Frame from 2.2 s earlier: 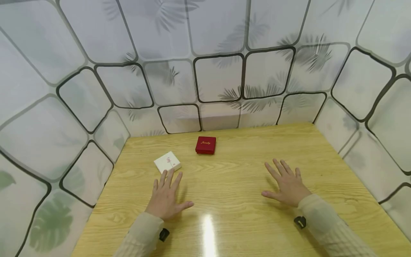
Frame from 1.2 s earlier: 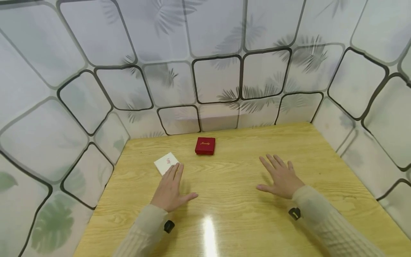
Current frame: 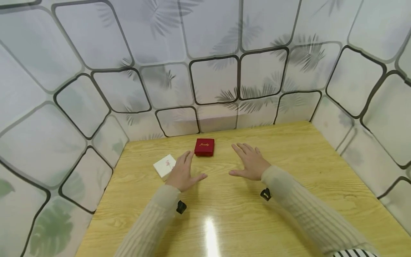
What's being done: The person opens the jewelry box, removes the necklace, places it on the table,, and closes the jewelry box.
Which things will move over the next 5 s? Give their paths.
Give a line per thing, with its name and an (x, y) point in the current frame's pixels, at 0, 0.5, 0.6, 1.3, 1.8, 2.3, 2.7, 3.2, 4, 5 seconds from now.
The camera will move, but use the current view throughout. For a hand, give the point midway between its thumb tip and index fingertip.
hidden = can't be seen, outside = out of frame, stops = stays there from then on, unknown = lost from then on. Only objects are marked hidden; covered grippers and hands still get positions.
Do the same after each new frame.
red jewelry box lid with gold lettering: (204, 146) (204, 146) (204, 146) (204, 146) (204, 146) (204, 146) (204, 145) (205, 146) (208, 152) (213, 159)
left hand: (200, 162) (200, 155) (200, 154) (200, 149) (199, 149) (200, 150) (202, 151) (202, 152) (205, 158) (209, 159)
right hand: (230, 158) (220, 154) (219, 153) (214, 149) (215, 148) (210, 150) (209, 152) (209, 152) (214, 153) (218, 157)

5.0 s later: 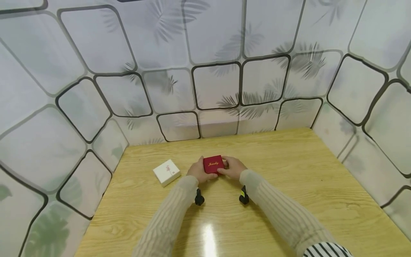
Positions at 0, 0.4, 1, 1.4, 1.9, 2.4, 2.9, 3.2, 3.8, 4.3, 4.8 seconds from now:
red jewelry box lid with gold lettering: (214, 164) (215, 166) (218, 171) (221, 175) (224, 178) (227, 184) (229, 188) (229, 189) stops
left hand: (210, 165) (211, 167) (213, 172) (215, 176) (218, 180) (221, 186) (221, 189) (221, 190) unknown
right hand: (219, 163) (220, 166) (223, 171) (226, 175) (230, 179) (233, 185) (236, 189) (236, 190) (231, 189) (230, 191) (230, 192)

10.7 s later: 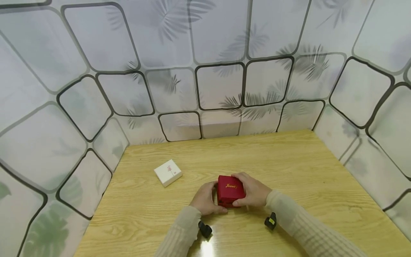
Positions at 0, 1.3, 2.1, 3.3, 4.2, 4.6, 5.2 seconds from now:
red jewelry box lid with gold lettering: (231, 188) (256, 165) (273, 160) (281, 162) stops
right hand: (231, 188) (257, 167) (274, 162) (281, 164) (268, 158) (259, 159) (244, 167)

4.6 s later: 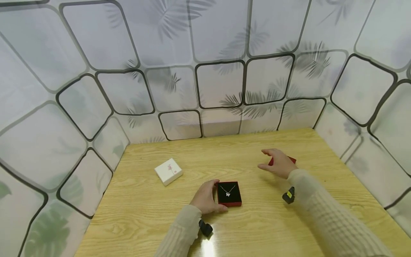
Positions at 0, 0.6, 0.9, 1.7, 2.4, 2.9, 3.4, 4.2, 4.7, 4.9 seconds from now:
right hand: (260, 158) (244, 166) (238, 170) (231, 177) (227, 189) (226, 191) (226, 193) stops

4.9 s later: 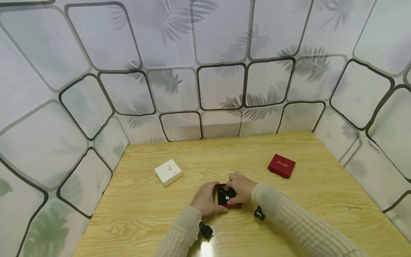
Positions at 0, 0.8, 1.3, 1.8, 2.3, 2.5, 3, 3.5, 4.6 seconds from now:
black pad with silver necklace: (227, 195) (227, 195) (228, 195) (228, 195) (228, 194) (228, 193) (229, 191) (230, 187) (229, 187)
right hand: (227, 197) (226, 195) (224, 186) (224, 186) (224, 184) (225, 183) (225, 181) (227, 178) (226, 176)

